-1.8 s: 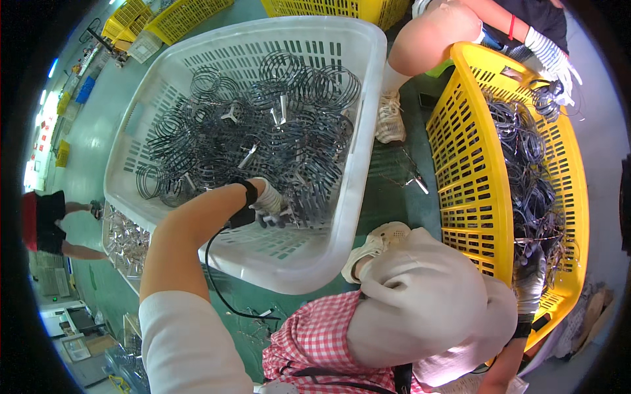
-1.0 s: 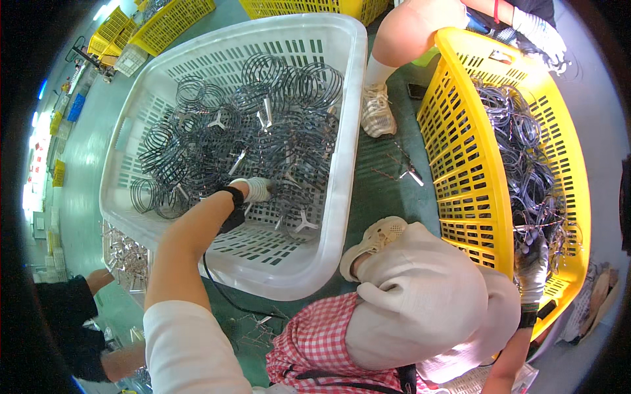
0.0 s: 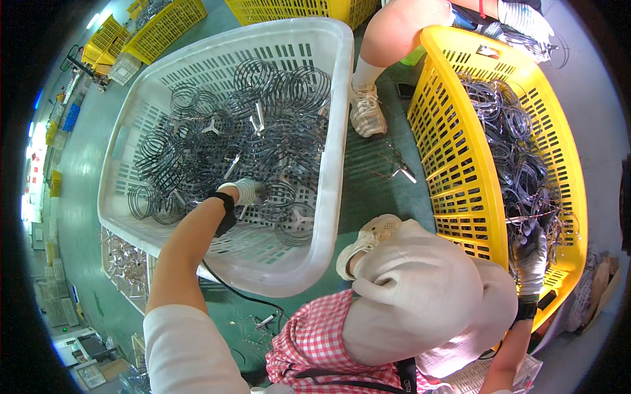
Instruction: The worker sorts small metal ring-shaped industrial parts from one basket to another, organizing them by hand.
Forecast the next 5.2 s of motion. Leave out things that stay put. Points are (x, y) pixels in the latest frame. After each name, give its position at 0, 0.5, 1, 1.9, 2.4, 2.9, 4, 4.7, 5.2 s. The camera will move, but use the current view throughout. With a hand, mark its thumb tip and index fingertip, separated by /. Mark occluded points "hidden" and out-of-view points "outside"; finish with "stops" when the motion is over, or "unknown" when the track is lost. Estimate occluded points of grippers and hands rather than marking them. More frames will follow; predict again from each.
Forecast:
wavy-pronged metal hanger: (532, 216) (533, 218) (549, 226) (560, 203) (566, 189) (568, 204) (551, 184) (552, 214) (559, 231)
left hand: (258, 201)/(259, 192) (255, 158)/(260, 153) (552, 78)/(549, 111) (540, 187)/(536, 193) unknown
right hand: (541, 230)/(534, 224) (542, 225)/(534, 218) (544, 236)/(544, 227) (546, 203)/(543, 195) (556, 211)/(549, 206) (558, 208)/(554, 206) (545, 196)/(541, 191) (537, 225)/(542, 220) (547, 232)/(550, 229)

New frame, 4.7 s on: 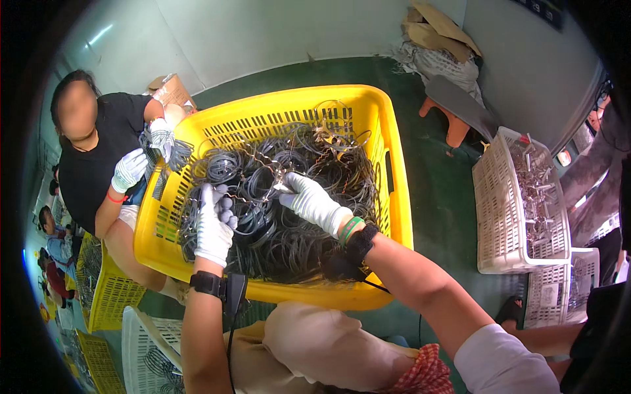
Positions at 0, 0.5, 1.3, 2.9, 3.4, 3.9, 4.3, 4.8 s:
wavy-pronged metal hanger: (274, 173) (282, 175) (263, 146) (273, 168) (257, 180) (258, 174) (296, 143) (273, 150)
left hand: (204, 186)/(224, 190) (228, 187)/(240, 194) (219, 167)/(240, 162) unknown
right hand: (282, 199)/(279, 190) (276, 201)/(279, 190) (268, 171)/(276, 152) (292, 166)/(279, 181) (275, 177)/(260, 192) (271, 208)/(262, 209) (287, 152)/(279, 143) (262, 185)/(262, 170)

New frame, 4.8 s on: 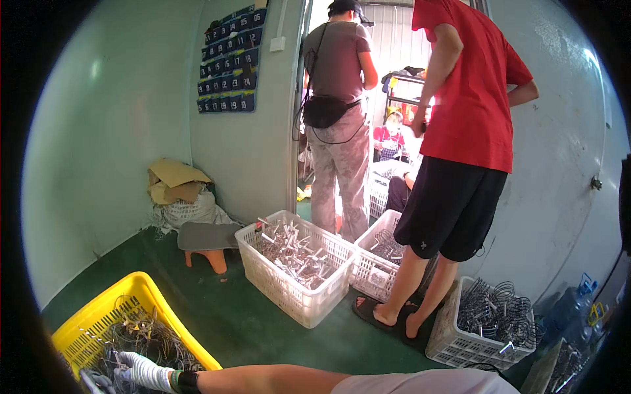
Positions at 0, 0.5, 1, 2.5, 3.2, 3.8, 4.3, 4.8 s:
wavy-pronged metal hanger: (107, 347) (116, 348) (114, 335) (111, 384) (112, 364) (117, 381) (101, 363) (106, 346)
left hand: (87, 375)/(102, 380) outside/(126, 389) (107, 385)/(116, 373) unknown
right hand: (117, 372)/(111, 363) (122, 361)/(120, 349) (118, 355)/(120, 346) outside (124, 378)/(120, 373) outside (115, 385)/(108, 377) (114, 375)/(112, 369)

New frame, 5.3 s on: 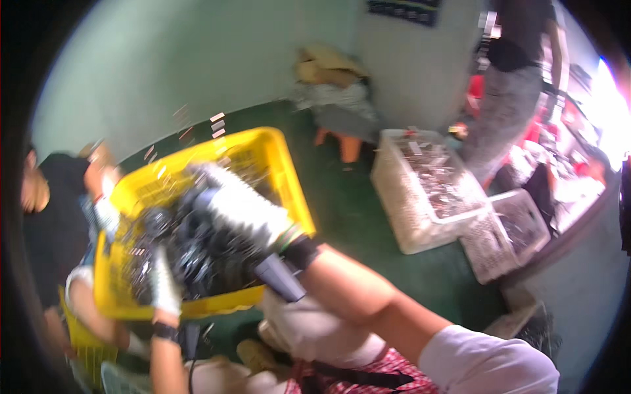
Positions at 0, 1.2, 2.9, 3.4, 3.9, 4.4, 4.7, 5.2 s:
wavy-pronged metal hanger: (192, 153) (235, 165) (198, 209) (188, 218) (203, 213) (200, 207) (200, 206) (207, 208)
bunch of metal rings: hidden hidden (155, 253) (177, 258) (173, 255) (159, 262) stops
single metal ring: hidden hidden hidden hidden hidden (199, 236) (195, 244) (177, 238)
left hand: (158, 249)/(171, 246) (267, 259)/(257, 248) (180, 252)/(185, 245) (203, 265)/(208, 266) (185, 254)/(192, 260) (163, 256)/(165, 247) (167, 259)/(161, 247) (160, 254)/(163, 249)
right hand: (202, 200)/(192, 178) (241, 176)/(235, 176) (211, 216)/(209, 221) (192, 247)/(188, 249) (193, 244)/(198, 247) (199, 222)/(198, 223) (198, 219)/(195, 225) (204, 230)/(198, 227)

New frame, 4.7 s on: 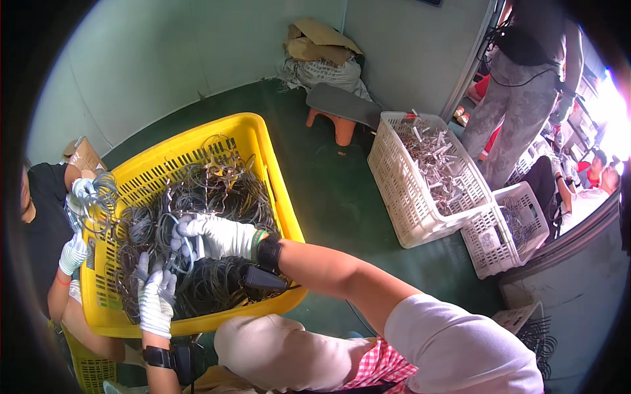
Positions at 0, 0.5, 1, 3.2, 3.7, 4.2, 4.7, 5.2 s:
wavy-pronged metal hanger: (183, 211) (194, 208) (197, 247) (197, 256) (192, 242) (175, 261) (179, 275) (183, 274)
bunch of metal rings: (148, 276) (146, 272) (142, 281) (141, 276) (145, 277) (125, 283) (123, 283) (118, 284)
single metal ring: (181, 256) (163, 244) (146, 260) (143, 258) (145, 254) (121, 280) (142, 267) (136, 273)
left hand: (154, 269)/(147, 254) (146, 264)/(149, 257) (140, 264)/(145, 269) (134, 258)/(143, 263) (138, 257)/(148, 263) (128, 272)/(131, 271) (124, 274)/(134, 269) (121, 277)/(128, 272)
right hand: (183, 227)/(180, 233) (192, 234)/(186, 229) (196, 268)/(196, 263) (193, 254)/(194, 261) (190, 235)/(199, 252) (188, 258)/(191, 263) (189, 268)/(197, 276) (194, 270)/(197, 273)

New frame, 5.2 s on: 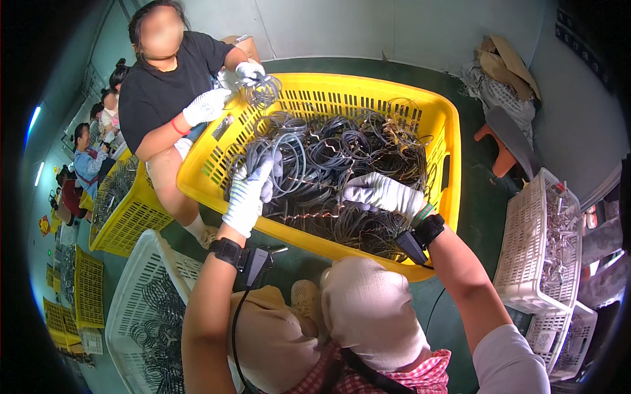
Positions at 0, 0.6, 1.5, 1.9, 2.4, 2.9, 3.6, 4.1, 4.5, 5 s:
wavy-pronged metal hanger: (331, 193) (338, 171) (386, 151) (383, 146) (357, 145) (347, 172) (342, 196) (352, 176) (355, 177) (361, 164)
bunch of metal rings: (260, 162) (260, 177) (288, 182) (298, 179) (275, 174) (265, 177) (258, 175) (263, 173) (269, 169) (301, 177)
single metal ring: (287, 164) (285, 171) (353, 162) (356, 164) (288, 164) (296, 162) (297, 173) (316, 160) (319, 159) (333, 156)
left hand: (269, 158)/(278, 158) (260, 159)/(268, 157) (282, 154)/(299, 142) (330, 178)/(336, 176) (284, 157)/(286, 162) (288, 157)/(292, 160) (283, 171)/(286, 168) (306, 188)/(307, 181) (311, 198)/(306, 188) (332, 198)/(331, 186)
right hand: (348, 195)/(343, 200) (355, 178)/(350, 179) (365, 161)/(356, 164) (366, 165)/(360, 168) (365, 167)/(358, 156) (362, 170)/(355, 172) (346, 198)/(341, 198) (355, 179)/(350, 178) (360, 167)/(358, 169) (360, 165)/(358, 169)

